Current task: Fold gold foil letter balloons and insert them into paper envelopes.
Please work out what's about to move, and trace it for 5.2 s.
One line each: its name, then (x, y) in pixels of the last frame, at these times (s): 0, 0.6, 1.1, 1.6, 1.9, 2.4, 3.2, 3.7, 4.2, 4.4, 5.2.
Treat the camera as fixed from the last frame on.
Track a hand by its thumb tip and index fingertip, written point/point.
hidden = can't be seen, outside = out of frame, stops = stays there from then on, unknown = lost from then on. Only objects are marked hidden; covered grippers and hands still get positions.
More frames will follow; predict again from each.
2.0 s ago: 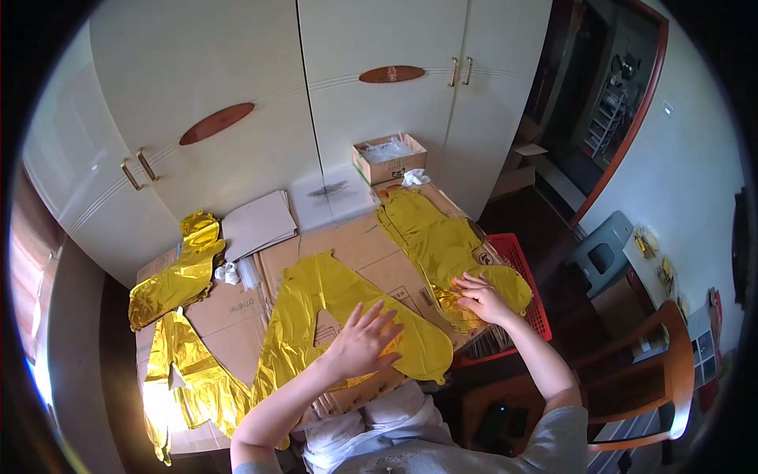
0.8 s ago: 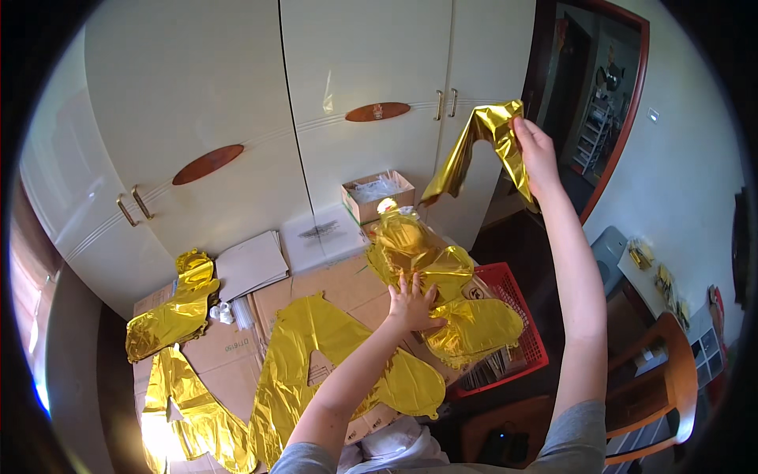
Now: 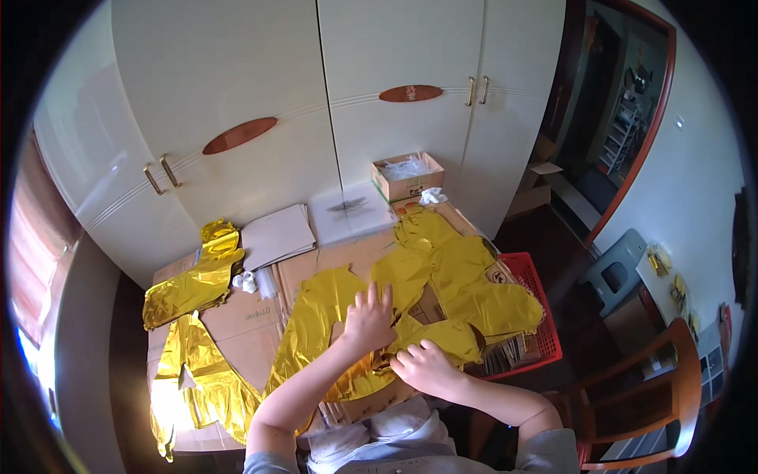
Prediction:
gold foil tree-shaped balloon: (409, 296) (376, 316) (373, 337) (360, 322) (365, 332) (352, 327) (352, 348) stops
gold foil tree-shaped balloon: hidden hidden hidden (436, 295) (511, 263) (579, 223) (460, 262) (466, 270) stops
left hand: (391, 325)/(382, 283) (347, 285)/(342, 292) (356, 282)/(354, 290) (320, 299)/(323, 299) (317, 310)/(304, 302) (313, 313)/(297, 302) (355, 347)/(345, 309) unknown
right hand: (405, 368)/(403, 362) (400, 377)/(393, 367) (350, 316)/(361, 287) (449, 259)/(444, 263) (543, 218)/(533, 214) (659, 167)/(667, 159) (412, 274)/(410, 249) (440, 308)/(439, 281) (423, 297)/(431, 269) (397, 321)/(399, 290) (370, 324)/(371, 291)

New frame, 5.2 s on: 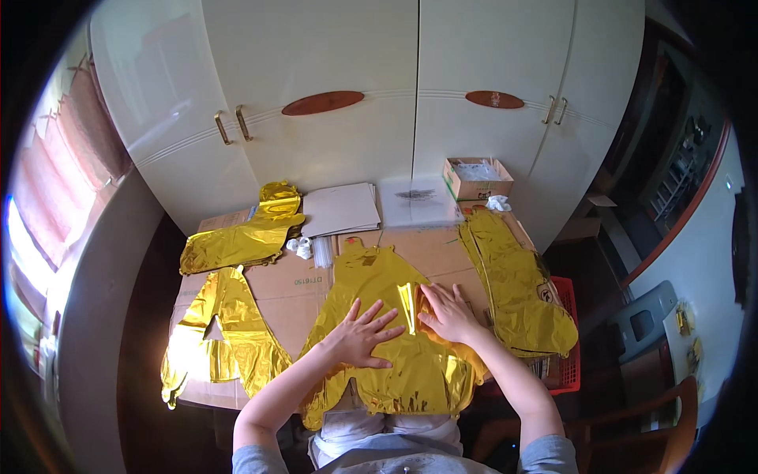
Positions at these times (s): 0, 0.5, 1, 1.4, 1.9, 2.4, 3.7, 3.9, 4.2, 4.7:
right hand: (419, 314)/(426, 282) (420, 311)/(424, 285) (416, 312)/(422, 283) (396, 317)/(394, 285) (282, 271)/(277, 254) (275, 250)/(279, 251) (270, 246)/(273, 241) (270, 241)/(272, 240) (276, 236)/(273, 236) (272, 245)/(274, 243)

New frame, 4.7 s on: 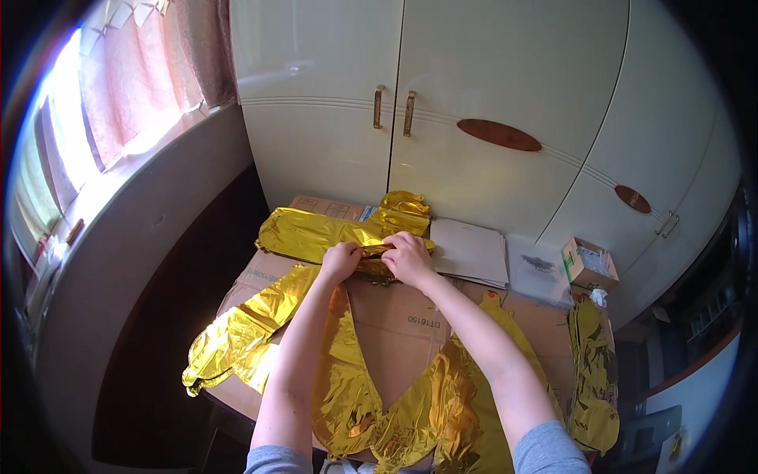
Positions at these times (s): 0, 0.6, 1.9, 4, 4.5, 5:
gold foil shaped balloon: (343, 235) (342, 235) (342, 236) (211, 164) (352, 261) (503, 315)
left hand: (362, 250)/(358, 251) (369, 259)/(359, 256) (367, 257)/(363, 257) (153, 110)/(161, 115) (339, 194)/(329, 191) (487, 272)/(484, 261)
right hand: (384, 261)/(386, 259) (378, 253)/(384, 252) (386, 248)/(388, 247) (365, 259)/(384, 220) (379, 332)/(404, 233) (589, 314)/(585, 305)

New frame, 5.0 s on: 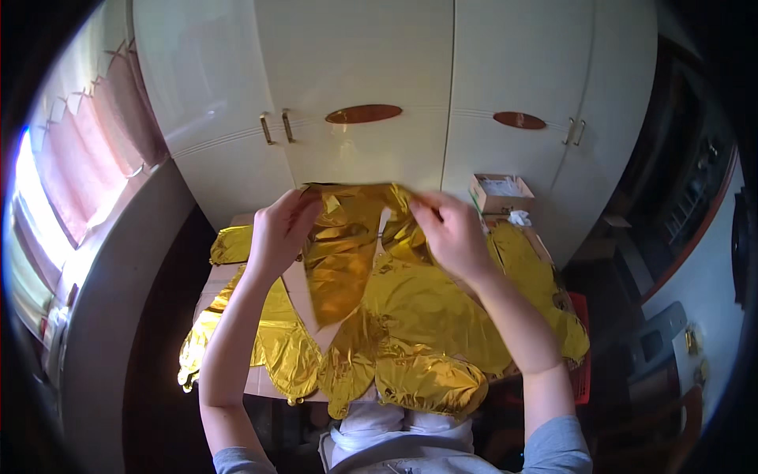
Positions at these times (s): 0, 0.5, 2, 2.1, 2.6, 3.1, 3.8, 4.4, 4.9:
gold foil tree-shaped balloon: (426, 332) (426, 332) hidden hidden hidden (441, 343) stops
gold foil shaped balloon: (353, 237) (420, 257) (426, 333) (426, 333) (421, 335) stops
left hand: (316, 207)/(315, 202) (365, 245)/(366, 231) (405, 344)/(404, 311) (405, 344)/(403, 311) (407, 345)/(411, 314) (408, 347)/(413, 314) unknown
right hand: (408, 209)/(409, 206) (473, 278)/(456, 270) (486, 415)/(502, 403) (485, 411)/(477, 406) (479, 401)/(481, 399) (463, 323)/(471, 308) (451, 315)/(443, 313) (435, 331)/(433, 316) (434, 328)/(432, 312)

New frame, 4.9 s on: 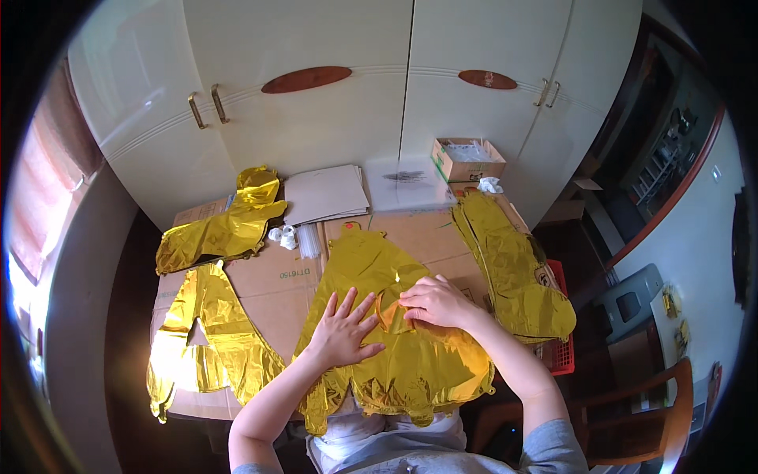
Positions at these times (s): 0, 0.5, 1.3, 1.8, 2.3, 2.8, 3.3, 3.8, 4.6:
left hand: (384, 347)/(373, 315) (383, 347)/(372, 315) (395, 332)/(402, 314) (394, 323)/(403, 297) (400, 328)/(410, 303) (406, 332)/(413, 303) (405, 356)/(414, 302) stops
right hand: (407, 320)/(403, 302) (405, 325)/(397, 289) (410, 335)/(396, 283) (420, 343)/(422, 289) (479, 394)/(483, 389) (387, 426)/(383, 420) (382, 425)/(379, 418) (419, 377)/(417, 361) (431, 391)/(422, 371)

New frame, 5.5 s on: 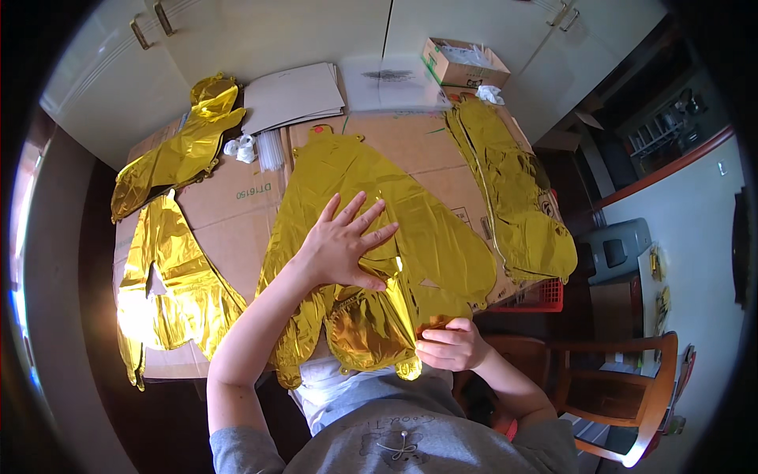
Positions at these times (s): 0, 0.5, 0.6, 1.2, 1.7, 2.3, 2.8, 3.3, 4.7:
gold foil tree-shaped balloon: (432, 306) (437, 307) (441, 311) (390, 320) (380, 328) (387, 324) (394, 322) stops
right hand: (425, 351)/(421, 354) (459, 345)/(454, 329) (450, 354)/(453, 342) (392, 378)/(393, 370) (416, 326)/(410, 310) (409, 321)/(408, 308) (408, 325)/(407, 311) (423, 332)/(411, 324) (414, 271)/(406, 259)

